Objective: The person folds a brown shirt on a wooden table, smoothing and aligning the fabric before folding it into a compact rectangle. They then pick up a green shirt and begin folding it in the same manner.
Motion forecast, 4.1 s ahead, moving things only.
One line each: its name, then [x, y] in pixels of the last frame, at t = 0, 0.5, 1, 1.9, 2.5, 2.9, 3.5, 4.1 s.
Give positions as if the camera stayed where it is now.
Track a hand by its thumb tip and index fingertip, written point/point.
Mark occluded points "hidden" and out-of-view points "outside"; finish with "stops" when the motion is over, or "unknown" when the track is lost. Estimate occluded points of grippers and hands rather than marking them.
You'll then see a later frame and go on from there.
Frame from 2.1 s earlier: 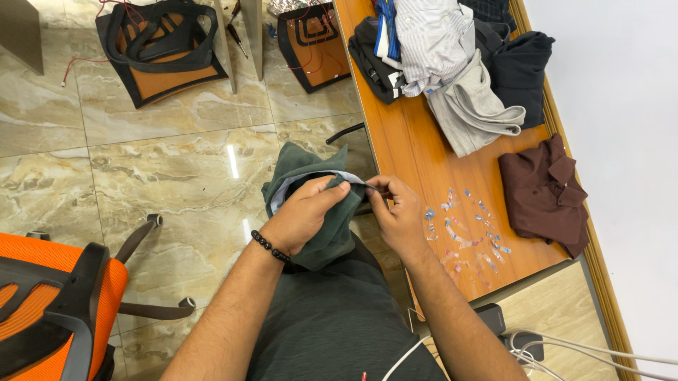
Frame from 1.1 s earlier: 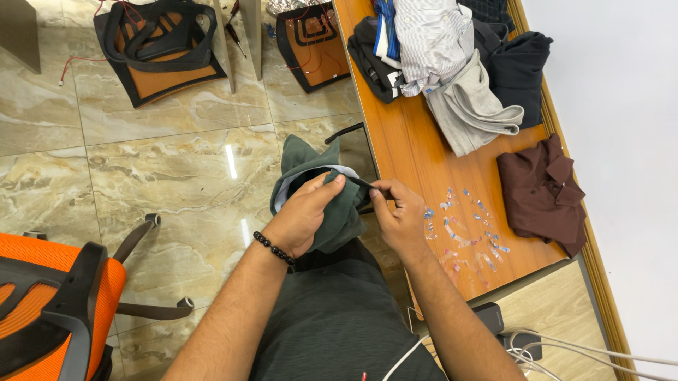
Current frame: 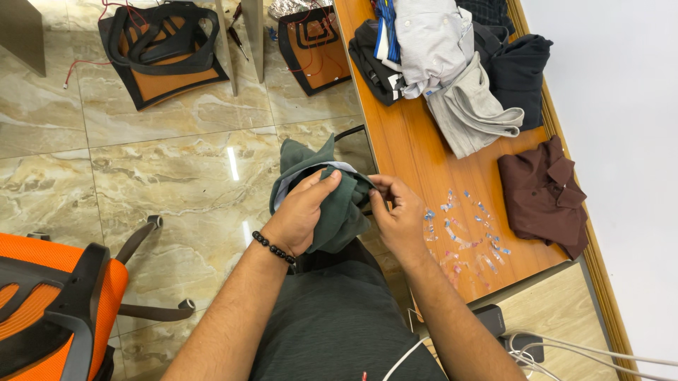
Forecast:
dark green shirt: [326, 197] [328, 200] [326, 200] [329, 204] [333, 201] [334, 204] [341, 209] [340, 216]
left hand: [333, 172]/[352, 178] [336, 175]/[351, 181] [335, 174]/[351, 180] [337, 179]/[354, 184] [342, 180]/[360, 184] [348, 182]/[363, 188] [354, 184]/[371, 188] [358, 189]/[375, 195]
right hand: [372, 189]/[372, 181] [374, 192]/[374, 189] [369, 194]/[370, 187] [369, 191]/[370, 186] [372, 192]/[373, 185] [375, 190]/[373, 187] [385, 186]/[383, 179] [390, 188]/[387, 182]

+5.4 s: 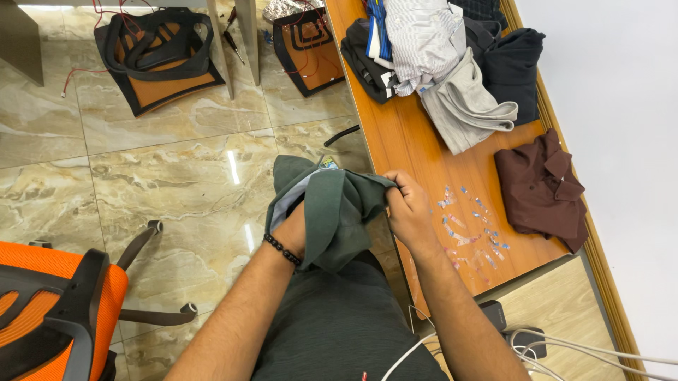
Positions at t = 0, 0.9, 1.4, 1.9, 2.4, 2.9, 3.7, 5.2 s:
dark green shirt: [328, 206] [317, 169] [331, 177] [326, 183] [338, 189] [336, 183] [317, 180] [327, 184]
left hand: [340, 194]/[350, 191] [344, 204]/[337, 183] [305, 189]/[306, 181] [306, 172]/[303, 171] [324, 185]/[323, 182] [311, 169]/[303, 178] [339, 199]/[344, 193] [326, 179]/[326, 169]
right hand: [387, 186]/[377, 187] [356, 188]/[352, 198] [395, 167]/[389, 158] [401, 162]/[400, 156] [395, 162]/[385, 170] [387, 170]/[373, 164] [372, 175]/[364, 173] [370, 180]/[368, 175]

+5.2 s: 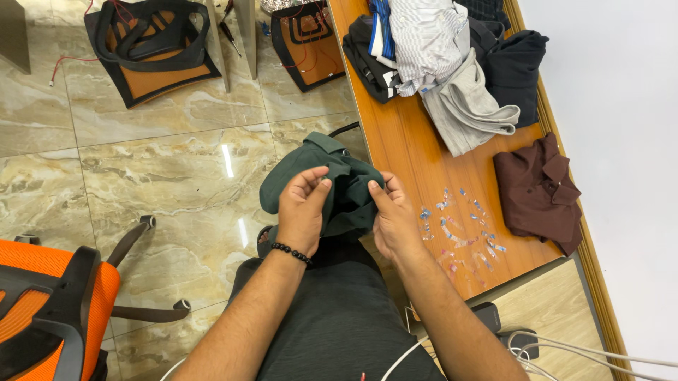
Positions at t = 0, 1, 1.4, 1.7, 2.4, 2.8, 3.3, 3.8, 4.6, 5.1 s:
dark green shirt: [328, 186] [307, 180] [307, 180] [306, 178] [294, 186] [299, 190] [304, 187] stops
left hand: [327, 180]/[327, 170] [347, 196]/[351, 186] [348, 198]/[348, 190] [347, 198]/[347, 193] [337, 199]/[333, 195] [340, 198]/[333, 196] [340, 202]/[337, 196] [345, 198]/[342, 193] [345, 198]/[345, 196] [343, 193]/[342, 192]
right hand: [372, 183]/[370, 178] [357, 195]/[354, 193] [357, 197]/[356, 194] [355, 198]/[356, 193] [347, 208]/[343, 195] [347, 206]/[344, 198] [348, 206]/[351, 202] [355, 202]/[356, 203] [358, 198]/[356, 202] [357, 203]/[356, 193]

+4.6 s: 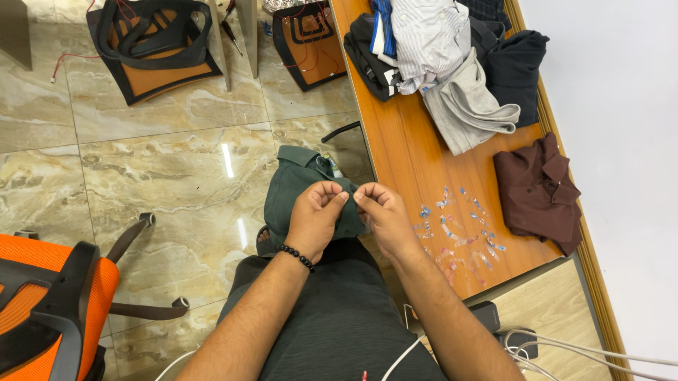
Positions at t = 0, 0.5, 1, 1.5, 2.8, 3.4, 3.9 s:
dark green shirt: [304, 181] [303, 178] [303, 177] [302, 177] [329, 183] [323, 204] [302, 194]
left hand: [346, 194]/[345, 192] [344, 189]/[343, 188] [347, 196]/[344, 189] [343, 189]/[334, 187] [308, 176]/[307, 169] [312, 179]/[308, 175] [350, 188]/[349, 184]
right hand: [359, 194]/[357, 199] [357, 199]/[356, 189] [355, 199]/[359, 197] [350, 202]/[353, 189] [399, 167]/[400, 163] [360, 190]/[361, 199] [361, 191]/[353, 187]

